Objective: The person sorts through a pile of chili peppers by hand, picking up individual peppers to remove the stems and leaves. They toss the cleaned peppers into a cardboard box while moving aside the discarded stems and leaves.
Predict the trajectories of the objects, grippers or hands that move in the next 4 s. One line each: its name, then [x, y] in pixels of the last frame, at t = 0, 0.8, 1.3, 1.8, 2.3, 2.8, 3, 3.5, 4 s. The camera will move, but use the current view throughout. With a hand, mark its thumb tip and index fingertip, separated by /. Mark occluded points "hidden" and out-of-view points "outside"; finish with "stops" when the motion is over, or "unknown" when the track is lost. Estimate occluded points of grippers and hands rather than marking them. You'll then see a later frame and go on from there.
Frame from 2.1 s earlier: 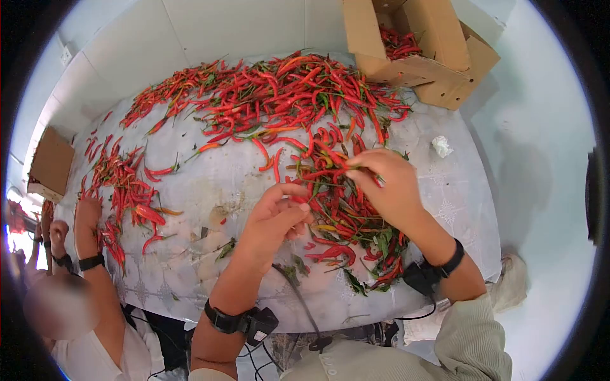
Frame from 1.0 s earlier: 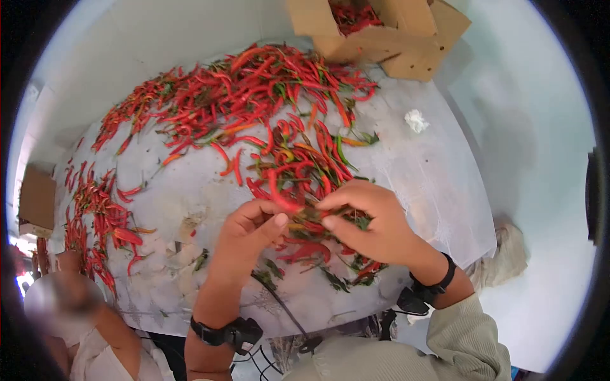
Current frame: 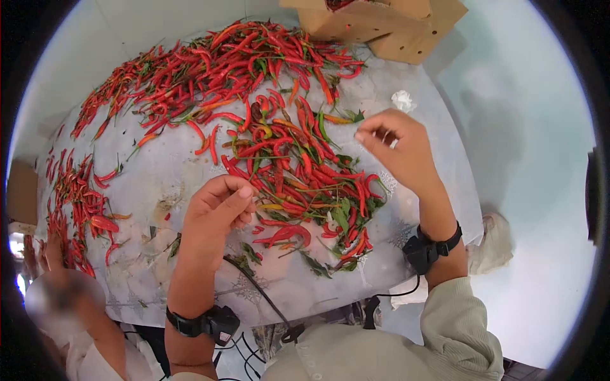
slim red chili: hidden hidden hidden hidden hidden hidden [310, 161] [311, 163] [283, 204]
left hand: [245, 188]/[249, 189] [255, 194]/[254, 191] [258, 196]/[256, 192] [257, 196]/[258, 192] [260, 199]/[259, 194] [245, 184]/[231, 145] [249, 192]/[251, 169] [261, 200]/[256, 167] [269, 206]/[264, 189]
right hand: [361, 140]/[364, 130] [344, 203]/[337, 195] [332, 198]/[339, 187] [333, 180]/[333, 172] [344, 161]/[338, 152] [329, 179]/[329, 172] [336, 174]/[337, 167] [327, 176]/[330, 167] [301, 209]/[303, 201]

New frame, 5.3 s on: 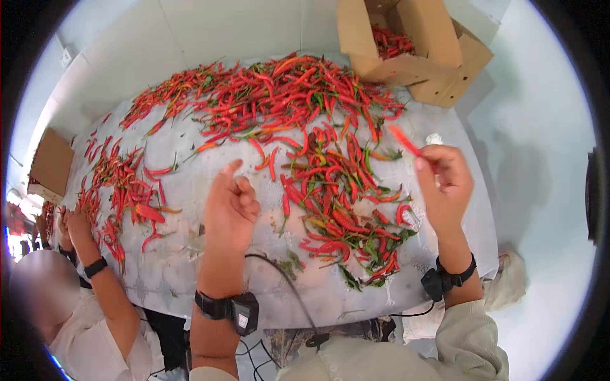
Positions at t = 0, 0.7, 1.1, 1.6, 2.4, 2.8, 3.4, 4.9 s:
small curled red chili: hidden hidden hidden [376, 191] hidden hidden [380, 167] [350, 217]
left hand: [223, 169]/[237, 162] [245, 173]/[243, 157] [248, 179]/[239, 160] [258, 185]/[246, 164] [263, 204]/[276, 199] [281, 210]/[297, 211] [258, 174]/[212, 142] [343, 227]/[337, 220]
right hand: [420, 159]/[426, 154] [360, 144]/[364, 123] [355, 189]/[347, 168] [387, 196]/[382, 182] [384, 200]/[375, 189] [376, 196]/[371, 188] [396, 172]/[396, 166] [355, 221]/[349, 212]

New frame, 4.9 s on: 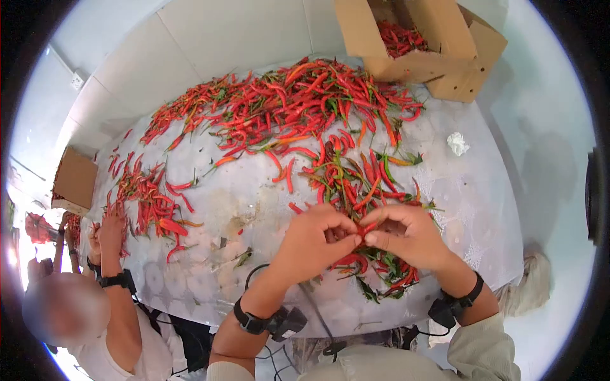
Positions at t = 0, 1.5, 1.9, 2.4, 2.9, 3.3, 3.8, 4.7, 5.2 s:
red chili sprig with green stem: hidden hidden hidden hidden hidden hidden hidden [355, 200] [365, 155]
left hand: [358, 241]/[352, 234] [282, 186]/[260, 163] [286, 188]/[266, 167] [318, 206]/[314, 194] [322, 211]/[320, 204] [317, 206]/[314, 201] [312, 201]/[309, 196] [304, 195]/[301, 190] [301, 194]/[298, 189]
right hand: [369, 235]/[365, 226] [326, 196]/[319, 161] [350, 203]/[332, 180] [397, 208]/[392, 190] [370, 222]/[370, 212] [376, 230]/[378, 223] [378, 227]/[373, 215] [374, 195]/[373, 181] [406, 147]/[407, 138]

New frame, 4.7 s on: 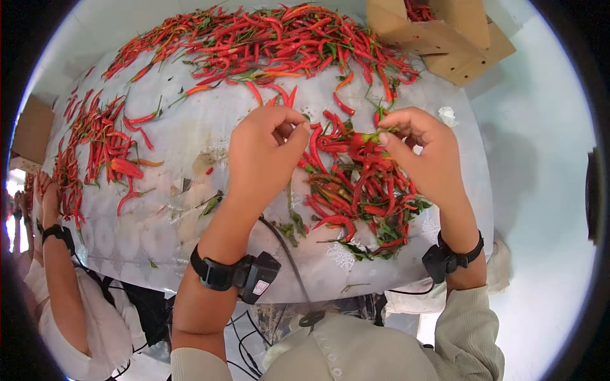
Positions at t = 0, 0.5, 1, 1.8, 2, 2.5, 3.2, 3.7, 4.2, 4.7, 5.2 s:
red chili sprig with green stem: [362, 141] [397, 90] outside hidden hidden hidden hidden hidden hidden hidden hidden
dark red curved chili: [358, 190] [358, 190] [358, 190] [359, 187] [362, 160] [361, 152] stops
shriveled orange-red chili: hidden hidden hidden hidden [340, 185] [344, 176] [425, 119] hidden hidden hidden hidden
left hand: [303, 127]/[299, 122] [300, 126]/[296, 120] [303, 129]/[299, 124] [319, 147]/[315, 144] [321, 150]/[317, 147] [318, 145]/[311, 142] [315, 139]/[309, 138] [312, 136]/[307, 135] stops
right hand: [386, 139]/[386, 124] [444, 93]/[441, 86] outside [382, 178]/[382, 166] [394, 160]/[400, 150] [365, 198]/[367, 187] [403, 150]/[407, 147] [359, 189]/[363, 182] [359, 195]/[367, 182] [358, 192]/[359, 181] [369, 188]/[369, 180]

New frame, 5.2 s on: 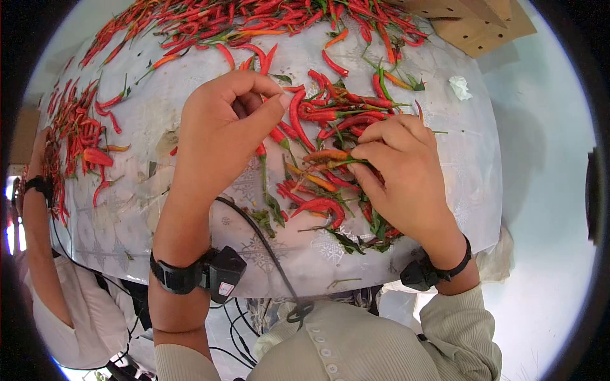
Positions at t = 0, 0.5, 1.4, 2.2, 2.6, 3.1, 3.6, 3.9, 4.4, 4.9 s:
brownish orange chili: [327, 155] [320, 164] [342, 141] [310, 165] [446, 88] hidden hidden hidden hidden hidden
left hand: [283, 99]/[277, 99] [285, 102]/[280, 100] [276, 97]/[269, 98] [267, 93]/[261, 93] [237, 90]/[227, 95] [239, 93]/[224, 96] [263, 100]/[244, 117] [292, 119]/[271, 132] [281, 106]/[269, 114] [329, 135]/[324, 108]
right hand: [364, 167]/[364, 157] [358, 177]/[355, 162] [371, 150]/[375, 133] [346, 164]/[349, 145] [444, 100]/[441, 81] unknown

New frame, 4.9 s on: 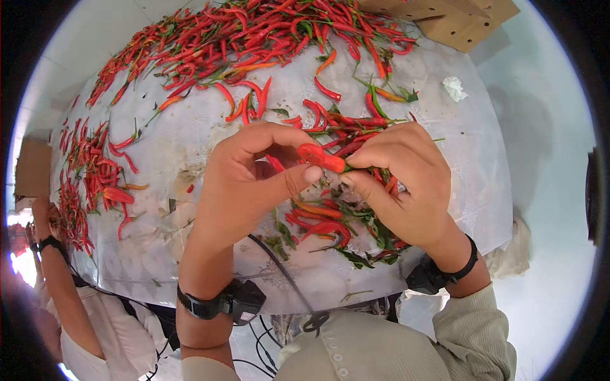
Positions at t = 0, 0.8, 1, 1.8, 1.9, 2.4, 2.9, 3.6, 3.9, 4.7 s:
dark red curved chili: [355, 147] [355, 147] [355, 147] [358, 163] [358, 170] [354, 184] [194, 112] hidden hidden hidden
plump red chili with stem: [321, 157] [161, 112] hidden hidden hidden hidden hidden hidden hidden hidden
tapered red chili: hidden hidden hidden hidden hidden hidden [367, 137] [363, 131] [353, 157] [351, 151]
left hand: [319, 170]/[313, 145] [154, 113]/[153, 109] [100, 139]/[81, 144] [339, 188]/[335, 163] [340, 196]/[337, 166] [310, 183]/[329, 171] [195, 114]/[181, 106] [250, 127]/[237, 109] [313, 155]/[304, 137] [330, 165]/[315, 135]
right hand: [349, 176]/[359, 162] [385, 144]/[395, 140] [382, 154]/[394, 148] [382, 164]/[384, 149] [382, 170]/[385, 159] [381, 206]/[394, 196] [409, 122]/[413, 112] [397, 133]/[399, 124] [389, 148]/[392, 139] [402, 145]/[405, 138]

